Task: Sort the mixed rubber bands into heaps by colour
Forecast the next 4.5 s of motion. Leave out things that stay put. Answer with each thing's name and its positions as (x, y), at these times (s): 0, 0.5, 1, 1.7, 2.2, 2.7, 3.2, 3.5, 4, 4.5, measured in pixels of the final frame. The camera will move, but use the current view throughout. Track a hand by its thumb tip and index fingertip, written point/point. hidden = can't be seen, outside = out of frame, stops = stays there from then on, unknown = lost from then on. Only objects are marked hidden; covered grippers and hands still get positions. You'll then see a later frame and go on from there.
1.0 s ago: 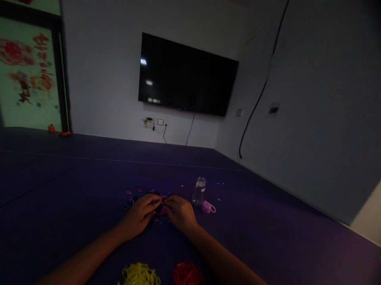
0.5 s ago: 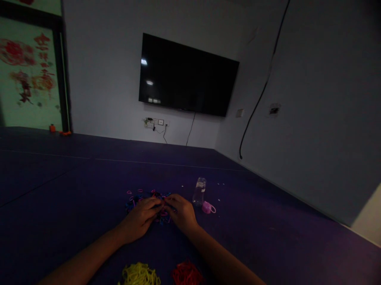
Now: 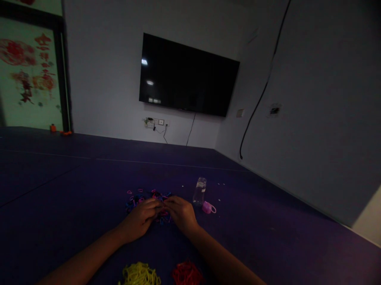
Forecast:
red rubber band: hidden hidden hidden hidden hidden hidden (153, 195) (159, 205) (177, 265) hidden
red rubber band: hidden hidden hidden hidden hidden hidden (171, 204) (168, 217) (189, 265) hidden
left hand: (156, 215)/(167, 217) (155, 214)/(168, 211) (151, 206)/(162, 198) (152, 208)/(157, 201) (154, 209)/(157, 202) (155, 209)/(157, 201) (151, 203)/(156, 196) (156, 208)/(161, 208) (174, 272)/(180, 272) (155, 204)/(161, 202)
right hand: (166, 207)/(160, 205) (168, 211)/(164, 213) (164, 216)/(164, 214) (167, 212)/(166, 215) (169, 208)/(167, 211) (169, 208)/(166, 212) (170, 205)/(169, 209) (169, 219)/(168, 221) (190, 260)/(188, 262) (170, 199)/(169, 208)

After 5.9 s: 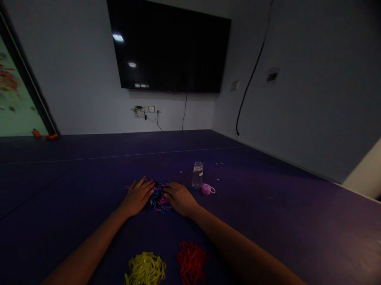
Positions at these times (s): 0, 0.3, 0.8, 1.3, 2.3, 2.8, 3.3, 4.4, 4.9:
red rubber band: hidden hidden hidden (134, 178) (145, 185) (197, 257) hidden hidden hidden
left hand: (153, 191)/(156, 184) (152, 190)/(155, 188) (152, 189)/(156, 188) (134, 180)/(137, 179) (145, 185)/(149, 185) (195, 260)/(205, 264) (147, 190)/(149, 189) (147, 208)/(152, 208) (157, 217)/(165, 214)
right hand: (164, 195)/(162, 191) (165, 195)/(162, 192) (166, 193)/(162, 190) (179, 191)/(169, 181) (176, 185)/(170, 175) (177, 178)/(168, 175) (178, 178)/(169, 180) (178, 201)/(182, 204) (176, 203)/(178, 199)

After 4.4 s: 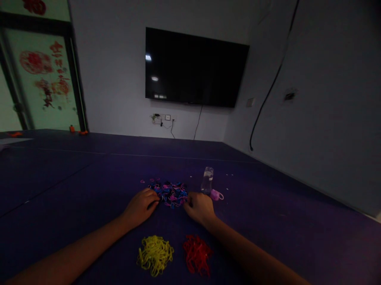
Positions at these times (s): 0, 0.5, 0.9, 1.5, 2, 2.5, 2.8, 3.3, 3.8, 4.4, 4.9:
left hand: (158, 202)/(162, 204) (166, 212)/(174, 211) (167, 212)/(173, 210) (160, 204)/(165, 202) (166, 210)/(173, 206) (163, 207)/(170, 203) (165, 210)/(175, 203) (164, 207)/(171, 206) (162, 204)/(169, 204) (157, 194)/(158, 195) (158, 200)/(164, 194)
right hand: (186, 203)/(189, 206) (184, 204)/(186, 201) (184, 203)/(185, 199) (183, 200)/(182, 200) (182, 194)/(180, 197) (180, 200)/(173, 200) (179, 199)/(172, 199) (177, 201)/(168, 200) (175, 204)/(170, 206) (176, 202)/(169, 200) (172, 207)/(163, 202)

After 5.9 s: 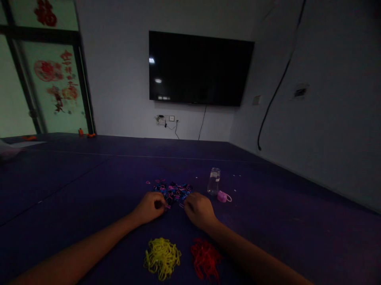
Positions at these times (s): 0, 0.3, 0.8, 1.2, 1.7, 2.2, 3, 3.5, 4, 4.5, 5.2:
bunch of pink rubber bands: (167, 207) (168, 208) (169, 209) (167, 208) (167, 207) (167, 204) (167, 198) (167, 199) (168, 204) (171, 209) (171, 210)
left hand: (163, 207)/(166, 210) (163, 209)/(165, 213) (169, 211)/(167, 215) (164, 209)/(166, 216) (160, 209)/(167, 215) (164, 204)/(166, 210) (168, 197)/(168, 199) (169, 198)/(168, 200) (170, 202)/(169, 203) (166, 210)/(172, 214) (168, 213)/(173, 215)
right hand: (186, 204)/(186, 208) (184, 206)/(186, 210) (185, 205)/(184, 208) (189, 202)/(187, 205) (187, 201)/(187, 205) (180, 207)/(177, 209) (173, 213)/(165, 214) (172, 214)/(172, 214) (174, 214)/(176, 213) (178, 206)/(178, 208) (180, 203)/(179, 206)

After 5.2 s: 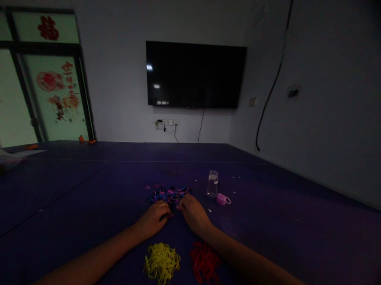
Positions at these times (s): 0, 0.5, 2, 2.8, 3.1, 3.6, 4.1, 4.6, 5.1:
bunch of pink rubber bands: (170, 215) hidden (167, 208) (161, 211) (160, 212) (158, 214) (162, 214) (142, 216) (134, 231)
left hand: (167, 217)/(173, 220) (162, 218)/(174, 218) (168, 210)/(171, 207) (165, 202)/(165, 203) (165, 208)/(162, 202) (163, 211)/(165, 201) (167, 203)/(169, 204) (153, 200)/(151, 209) (137, 222)/(140, 227)
right hand: (180, 207)/(179, 210) (181, 207)/(179, 210) (177, 209)/(176, 211) (178, 223)/(178, 222) (177, 222)/(178, 222) (179, 211)/(178, 214) (174, 214)/(163, 214) (184, 205)/(175, 201) (184, 206)/(175, 203)

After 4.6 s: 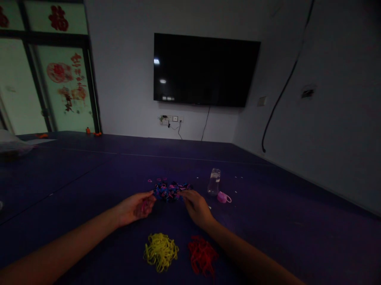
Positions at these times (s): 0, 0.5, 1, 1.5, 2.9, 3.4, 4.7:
bunch of pink rubber bands: (143, 207) (136, 220) (126, 236) (125, 239) (125, 244) (122, 243) hidden
left hand: (154, 193)/(153, 201) (139, 212)/(141, 217) (129, 212)/(137, 206) (131, 216)/(140, 223) (130, 217)/(119, 250) (122, 206)/(121, 236) (139, 238)/(130, 237)
right hand: (185, 200)/(176, 196) (185, 201)/(176, 197) (186, 201)/(177, 197) (198, 194)/(191, 190) (198, 195)/(191, 192) (192, 201)/(190, 200) (191, 198)/(190, 202)

